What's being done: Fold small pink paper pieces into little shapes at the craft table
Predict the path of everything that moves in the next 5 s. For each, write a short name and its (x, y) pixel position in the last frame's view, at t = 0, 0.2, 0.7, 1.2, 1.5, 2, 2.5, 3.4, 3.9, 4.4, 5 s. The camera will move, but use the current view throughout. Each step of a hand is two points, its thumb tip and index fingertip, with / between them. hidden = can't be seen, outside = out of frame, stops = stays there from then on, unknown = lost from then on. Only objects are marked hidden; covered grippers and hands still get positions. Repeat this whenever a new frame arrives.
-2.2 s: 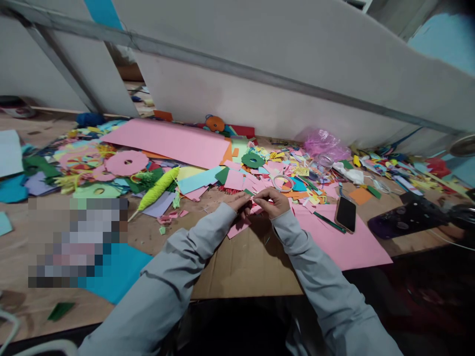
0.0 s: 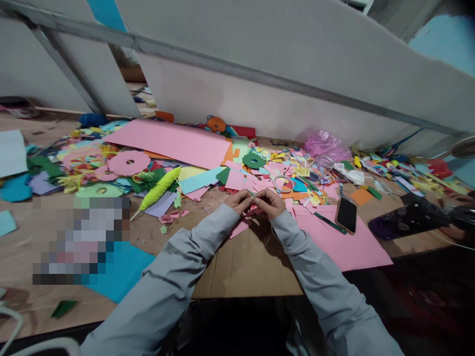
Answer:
tiny folded pink paper piece: (254, 197) (254, 196) (255, 196) (239, 187) hidden hidden hidden hidden hidden hidden hidden
small pink paper square: (236, 179) (236, 179) (236, 179) (236, 179) (236, 179) (235, 181) (250, 190) (255, 201) (257, 198) (255, 192) (250, 188)
left hand: (257, 197)/(251, 203) (257, 198)/(251, 204) (255, 196)/(253, 203) (240, 185)/(235, 188) (196, 188)/(196, 188) (197, 204)/(195, 200) unknown
right hand: (255, 199)/(256, 200) (255, 198)/(257, 201) (256, 197)/(258, 201) (254, 198)/(254, 197) (248, 196)/(244, 187) (242, 183)/(239, 182) (265, 192)/(258, 190) (257, 199)/(259, 193) (259, 196)/(262, 196) (257, 196)/(258, 197) (258, 203)/(252, 198)

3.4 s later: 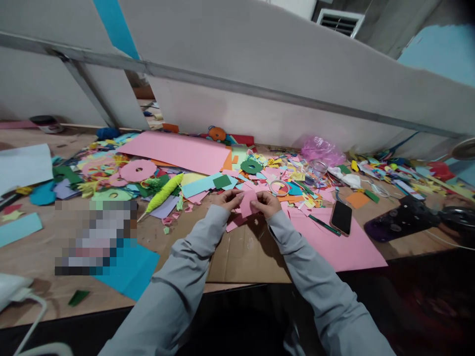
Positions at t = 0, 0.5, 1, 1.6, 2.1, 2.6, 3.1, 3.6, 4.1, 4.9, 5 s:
small pink paper square: (248, 203) (250, 200) (248, 194) (244, 191) (250, 194) (249, 194) (248, 193) (249, 193) (251, 192) (252, 210) (252, 211)
left hand: (246, 195)/(243, 194) (248, 200)/(243, 199) (250, 201)/(246, 200) (247, 198)/(243, 199) (250, 201)/(248, 202) (252, 203)/(250, 202) (251, 202)/(247, 204) (249, 199)/(242, 205) (250, 199)/(245, 202) (251, 204)/(245, 206) (251, 203)/(246, 205)

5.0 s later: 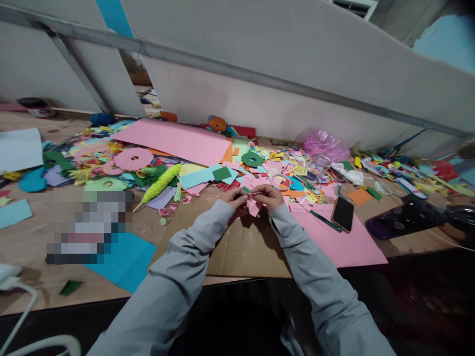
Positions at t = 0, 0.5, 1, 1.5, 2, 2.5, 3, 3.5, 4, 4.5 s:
small pink paper square: (252, 205) (253, 204) (253, 203) (247, 190) (246, 187) (247, 187) (251, 188) (251, 188) (251, 188) (253, 204)
left hand: (251, 196)/(246, 199) (251, 194)/(246, 198) (255, 200)/(246, 200) (248, 192)/(238, 191) (246, 188)/(245, 198) (247, 191)/(247, 196) (253, 196)/(251, 198) (250, 197)/(247, 197) (250, 193)/(242, 196) (251, 199)/(245, 201)
right hand: (253, 196)/(253, 192) (257, 197)/(256, 194) (255, 196)/(255, 193) (254, 193)/(262, 178) (253, 196)/(252, 195) (249, 197)/(251, 196) (253, 194)/(256, 196) (251, 195)/(256, 188) (248, 198)/(248, 195) (253, 195)/(254, 188)

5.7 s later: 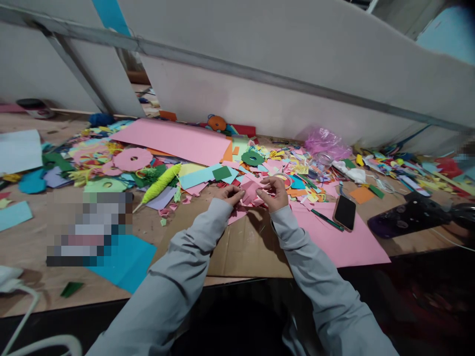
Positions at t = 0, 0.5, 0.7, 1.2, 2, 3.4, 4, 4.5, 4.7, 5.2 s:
small pink paper square: (250, 192) (249, 185) (246, 187) (248, 187) (250, 188) (253, 191) (249, 203) stops
right hand: (256, 191)/(260, 184) (254, 195)/(252, 194) (254, 196)/(251, 196) (250, 196)/(253, 195) (249, 196)/(254, 197) (248, 199)/(250, 189) (257, 196)/(254, 193) (259, 196)/(254, 193) (258, 196)/(254, 194) (252, 194)/(253, 191)

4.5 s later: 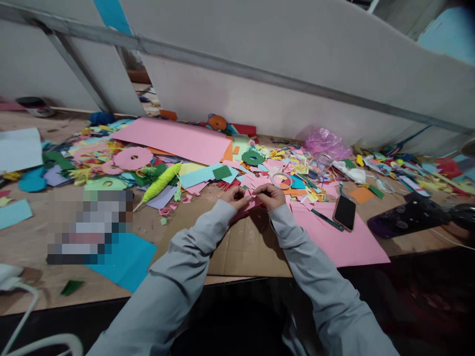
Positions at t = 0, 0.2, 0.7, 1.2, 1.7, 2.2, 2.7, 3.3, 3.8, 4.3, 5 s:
small pink paper square: (249, 202) (249, 201) (248, 201) (249, 203) (249, 205) (252, 205) (252, 206) (252, 199) (250, 204) (245, 187) (245, 186)
right hand: (259, 195)/(254, 193) (258, 195)/(254, 193) (253, 194)/(253, 191) (250, 196)/(250, 190) (250, 197)/(252, 195) (251, 196)/(253, 195) (254, 195)/(254, 191) (254, 192)/(253, 186) (255, 196)/(250, 190) (250, 195)/(254, 187) (248, 197)/(250, 195)

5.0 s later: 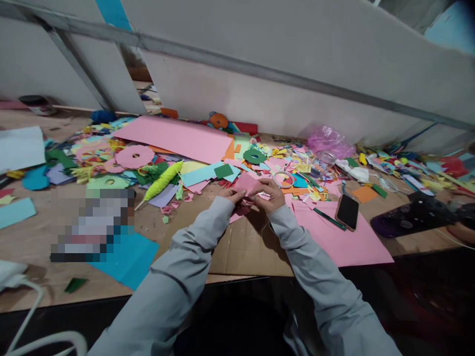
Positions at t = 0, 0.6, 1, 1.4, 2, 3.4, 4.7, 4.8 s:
small pink paper square: (247, 185) (253, 187) (251, 185) (255, 186) (256, 186) (252, 203) (254, 199) (254, 199)
right hand: (250, 196)/(252, 194) (254, 191)/(258, 193) (255, 191)/(261, 186) (253, 193)/(257, 193) (254, 193)/(255, 188) (260, 198)/(253, 195) (254, 193)/(257, 194) (254, 192)/(256, 194)

